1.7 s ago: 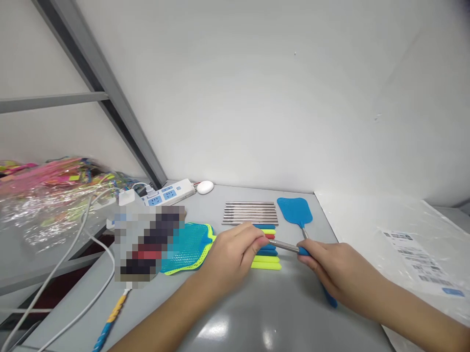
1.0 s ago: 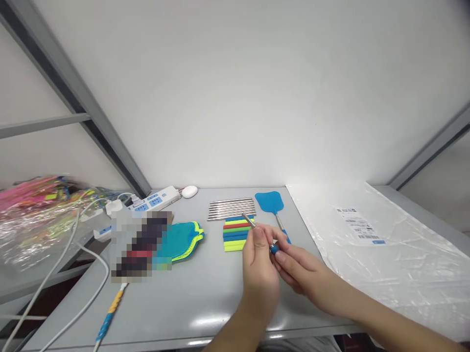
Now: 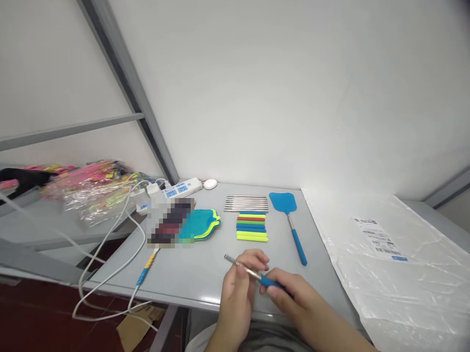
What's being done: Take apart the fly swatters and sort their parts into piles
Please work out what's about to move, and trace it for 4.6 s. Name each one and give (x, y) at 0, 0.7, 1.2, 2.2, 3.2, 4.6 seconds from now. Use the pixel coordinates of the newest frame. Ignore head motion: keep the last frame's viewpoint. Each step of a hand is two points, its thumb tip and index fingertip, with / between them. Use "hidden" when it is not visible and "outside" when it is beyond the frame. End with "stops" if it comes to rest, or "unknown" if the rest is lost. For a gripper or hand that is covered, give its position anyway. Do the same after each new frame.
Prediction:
blue swatter handle grip: (273, 285) hidden hidden (290, 276) (290, 232) (319, 193)
silver metal swatter rod: (247, 270) (228, 262) (223, 283) hidden hidden (301, 262)
left hand: (243, 265)/(262, 274) (215, 252)/(228, 263) (199, 273)/(219, 284) (296, 290)/(301, 277) (295, 255)/(292, 269) (298, 283)/(292, 310)
right hand: (266, 288)/(263, 296) (231, 266)/(224, 252) (229, 284)/(228, 276) (303, 266)/(291, 270) (293, 206)/(289, 217) (348, 168)/(340, 178)

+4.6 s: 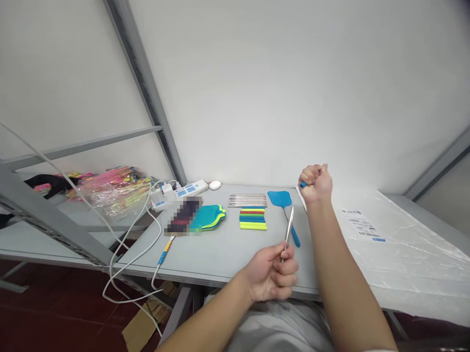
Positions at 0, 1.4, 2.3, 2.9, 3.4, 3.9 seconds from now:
blue swatter handle grip: (304, 184) (254, 236) (254, 228) stops
silver metal swatter rod: (289, 231) (243, 252) (250, 244) (249, 245) (248, 242) (254, 219)
left hand: (287, 245)/(283, 265) (236, 256)/(227, 262) (244, 249)/(246, 238) (240, 247)/(239, 231) (238, 245)/(238, 232) (254, 221)/(255, 217)
right hand: (325, 163)/(318, 170) (260, 237)/(260, 236) (269, 238)/(264, 235) (259, 247)/(266, 230) (261, 245)/(267, 223) (263, 217)/(266, 225)

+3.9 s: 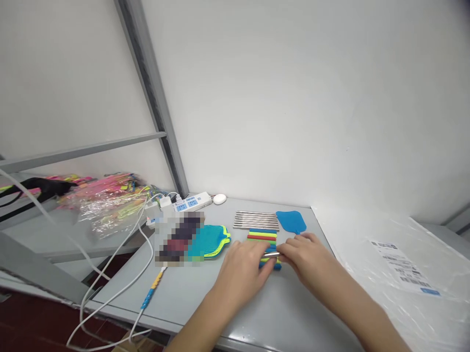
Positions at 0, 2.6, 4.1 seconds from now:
blue mesh swatter head: (292, 221) (292, 221) (277, 222)
silver metal swatter rod: (305, 244) (305, 244) (303, 220)
blue swatter handle grip: (318, 271) (318, 271) (345, 226)
left hand: (271, 258)/(271, 251) (256, 261)/(255, 273) (267, 198)/(269, 191)
right hand: (282, 253)/(285, 264) (296, 225)/(303, 229) (306, 225)/(298, 222)

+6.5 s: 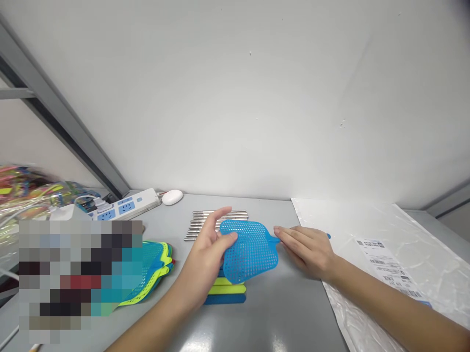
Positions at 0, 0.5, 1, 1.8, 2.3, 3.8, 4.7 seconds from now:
blue mesh swatter head: (248, 249) (255, 249) (261, 245) (253, 244) (254, 244) (164, 283) (147, 277)
blue swatter handle grip: (328, 236) hidden hidden (332, 248) (328, 250) (187, 255) (190, 249)
left hand: (239, 231)/(232, 211) (234, 262)/(249, 233) (231, 279)/(256, 254) (238, 242)/(238, 224) (235, 245)/(242, 236) (55, 343)/(74, 319) (137, 335)/(145, 290)
right hand: (287, 244)/(277, 236) (289, 247)/(280, 243) (291, 249)/(281, 245) (286, 248)/(281, 241) (287, 247)/(283, 248) (180, 289)/(143, 291) (155, 288)/(149, 272)

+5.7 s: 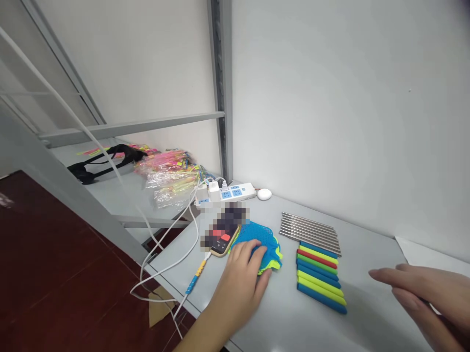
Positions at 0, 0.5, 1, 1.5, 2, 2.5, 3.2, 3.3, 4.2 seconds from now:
silver metal swatter rod: hidden hidden hidden (387, 322) (378, 316) (379, 319) (378, 316) (387, 328) hidden
blue swatter handle grip: hidden hidden hidden (337, 304) (338, 306) (333, 305) (338, 306) (347, 317) (366, 346)
left hand: (267, 270)/(270, 249) (266, 261)/(265, 242) outside/(394, 308) (336, 312)/(338, 302) (339, 315)/(339, 306) (335, 313)/(338, 304) (338, 314)/(340, 304) (346, 324)/(347, 312) outside/(343, 347)
right hand: (401, 288)/(373, 278) (435, 310)/(400, 303) unknown

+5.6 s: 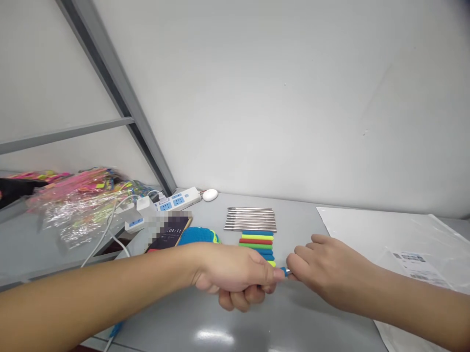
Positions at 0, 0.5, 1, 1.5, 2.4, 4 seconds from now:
silver metal swatter rod: (291, 273) (341, 227) (318, 238) (321, 244) (326, 243) (326, 273)
blue swatter handle grip: (281, 272) (263, 302) (286, 310) (266, 293) (259, 280) (259, 280)
left hand: (293, 284)/(264, 289) (264, 306)/(249, 327) (278, 308)/(290, 307) (262, 299)/(265, 298) (318, 346)/(313, 339) (306, 268)/(300, 269)
right hand: (308, 265)/(310, 279) (353, 227)/(355, 232) (330, 236)/(323, 231) (330, 239)/(321, 234) (332, 240)/(320, 232) (332, 277)/(317, 278)

